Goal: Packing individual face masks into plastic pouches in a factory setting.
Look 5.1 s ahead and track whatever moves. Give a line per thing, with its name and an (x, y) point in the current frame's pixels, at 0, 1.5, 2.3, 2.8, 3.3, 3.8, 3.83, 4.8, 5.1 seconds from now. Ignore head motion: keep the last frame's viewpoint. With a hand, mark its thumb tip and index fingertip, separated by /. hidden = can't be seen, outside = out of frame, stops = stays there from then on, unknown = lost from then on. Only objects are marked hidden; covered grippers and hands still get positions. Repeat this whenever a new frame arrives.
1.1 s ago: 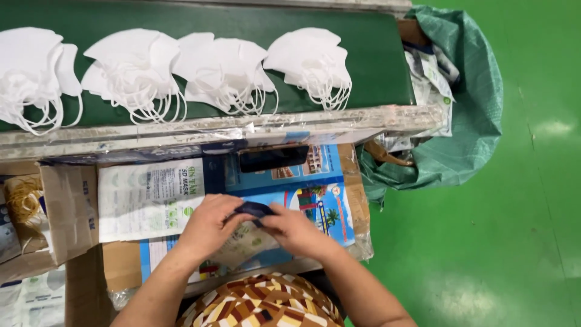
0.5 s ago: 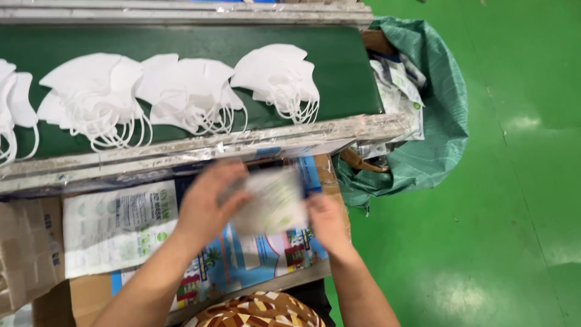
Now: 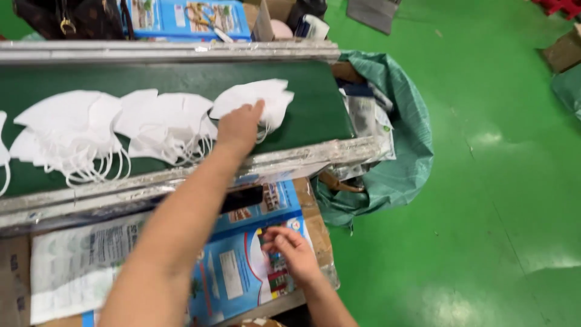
bunch of white face masks: (254, 103) (240, 239) (225, 257) hidden hidden hidden hidden hidden hidden
white mask pouch with navy top: (89, 263) (93, 274) (131, 290) (184, 300) (209, 312) (349, 120) stops
bunch of white face masks: (166, 124) (166, 124) (166, 124) (166, 124) (166, 124) (244, 128) (243, 128) (223, 274) (218, 268)
left hand: (257, 127)/(260, 106) (178, 257)/(171, 248) (205, 276)/(198, 271) (210, 265)/(210, 264) (223, 276)/(219, 271) (268, 147)/(243, 111) (267, 147)/(245, 113) (214, 282)/(224, 235) (212, 275)/(218, 249)
right hand: (280, 240)/(272, 231) (247, 252)/(242, 236) (220, 277)/(215, 271) (232, 296)/(226, 286) (240, 273)/(238, 270) (287, 238)/(278, 227) (284, 242)/(275, 232) (231, 275)/(249, 229) (231, 274)/(254, 230)

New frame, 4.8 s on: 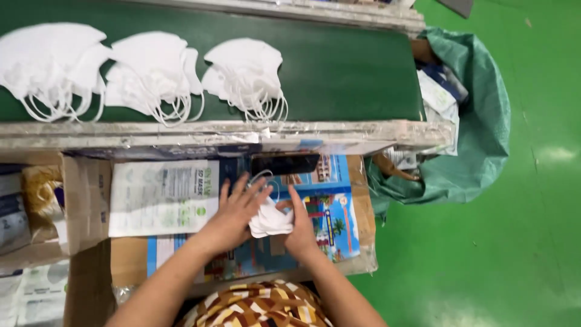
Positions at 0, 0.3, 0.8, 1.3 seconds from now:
bunch of white face masks: (271, 216) (268, 210) (270, 215) (273, 200)
left hand: (251, 226)/(268, 185) (251, 219)/(261, 196) (243, 210)/(246, 186) (222, 199)/(218, 192)
right hand: (268, 223)/(292, 185) (269, 222)/(296, 187) (281, 220)/(278, 212) (285, 213)/(285, 196)

